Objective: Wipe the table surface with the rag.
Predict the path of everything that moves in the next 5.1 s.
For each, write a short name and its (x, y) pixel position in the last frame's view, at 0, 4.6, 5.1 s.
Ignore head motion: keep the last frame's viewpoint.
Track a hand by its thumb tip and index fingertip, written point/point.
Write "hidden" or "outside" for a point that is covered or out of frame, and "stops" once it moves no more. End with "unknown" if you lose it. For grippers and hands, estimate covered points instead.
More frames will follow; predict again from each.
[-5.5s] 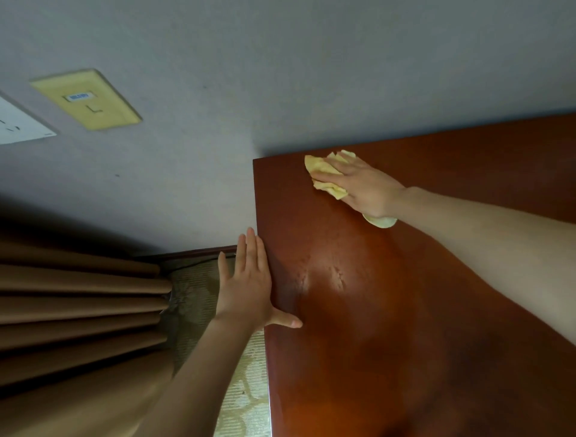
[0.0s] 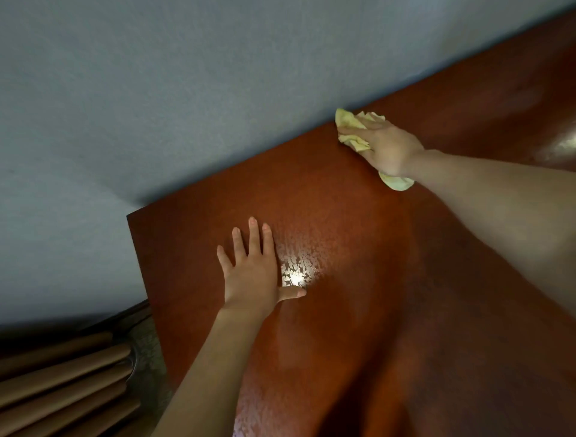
left hand: (305, 287)/(262, 218) (348, 273)/(313, 221) (352, 276)/(314, 221)

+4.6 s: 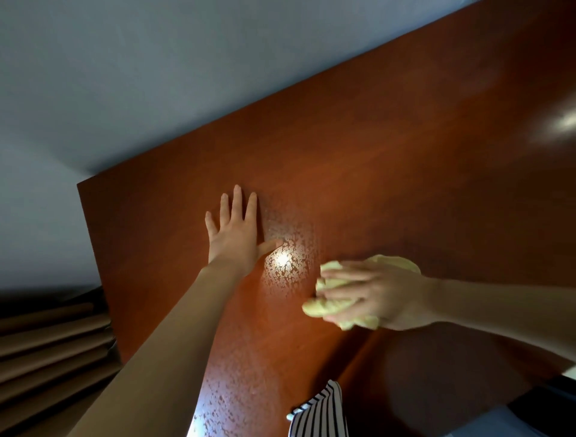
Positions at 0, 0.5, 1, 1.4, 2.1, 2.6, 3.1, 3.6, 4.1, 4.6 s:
yellow cleaning rag: hidden hidden (306, 132) (351, 275) outside (518, 344) (481, 400) outside outside outside
left hand: (280, 236)/(250, 187) (284, 238)/(251, 188) (282, 240)/(248, 189) (308, 315)/(292, 234) outside/(353, 360) outside/(368, 359) outside/(312, 405) outside outside outside

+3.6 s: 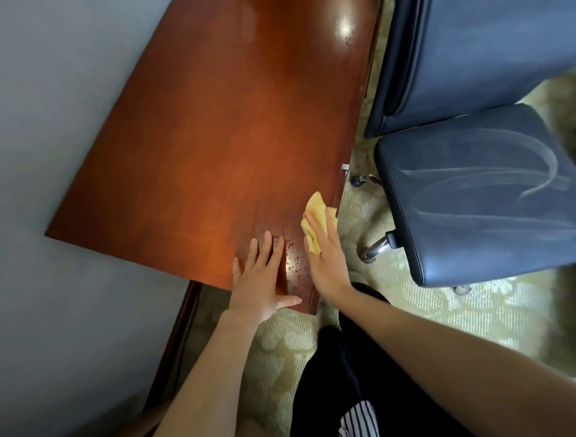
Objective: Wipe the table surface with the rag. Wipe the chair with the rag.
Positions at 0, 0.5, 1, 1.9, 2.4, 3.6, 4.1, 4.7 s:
yellow cleaning rag: (319, 223) (315, 263) (324, 186) (314, 287) (289, 178) (301, 240) outside hidden
left hand: (301, 295)/(279, 232) (299, 306)/(278, 236) (299, 304)/(276, 234) (293, 312)/(271, 229) (281, 305)/(232, 258) (242, 253)/(221, 229) unknown
right hand: (307, 239)/(303, 207) (335, 274)/(296, 262) (330, 202)/(303, 180) (332, 290)/(298, 295) (272, 188)/(262, 175) (277, 240)/(265, 245) unknown

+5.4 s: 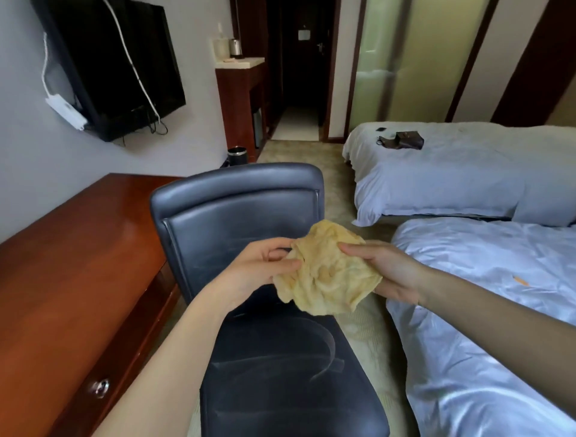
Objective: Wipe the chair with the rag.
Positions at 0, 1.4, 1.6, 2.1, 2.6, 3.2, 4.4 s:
yellow cleaning rag: (324, 268) (363, 402) (366, 401) (340, 355) (304, 363) (315, 419) (340, 420)
left hand: (302, 261)/(309, 246) (330, 409)/(322, 395) outside outside outside outside outside
right hand: (339, 246)/(321, 248) (359, 385)/(337, 401) (366, 387)/(348, 401) (338, 341)/(330, 345) (290, 370)/(289, 365) outside/(305, 434) outside/(331, 430)

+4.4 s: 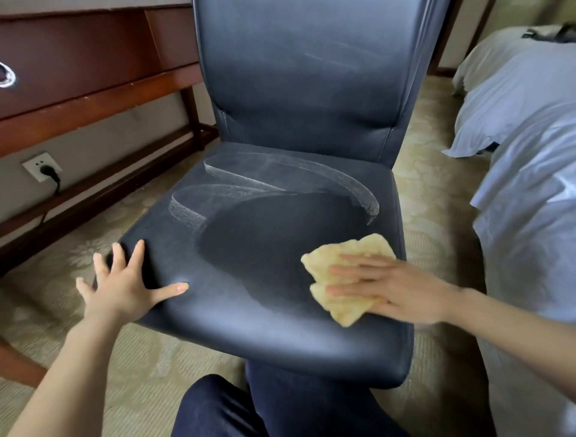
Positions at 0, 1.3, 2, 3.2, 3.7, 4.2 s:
yellow cleaning rag: (349, 275) (357, 262) (366, 353) (183, 287) (275, 352) (182, 284)
left hand: (188, 282)/(141, 237) (302, 287)/(285, 251) (279, 277)/(283, 252) (163, 375)/(138, 330) (158, 344)/(152, 287) (172, 351)/(159, 294)
right hand: (356, 303)/(328, 286) (363, 278)/(342, 258) (386, 389)/(352, 382) (187, 322)/(166, 323) (292, 364)/(265, 377) (193, 300)/(170, 305)

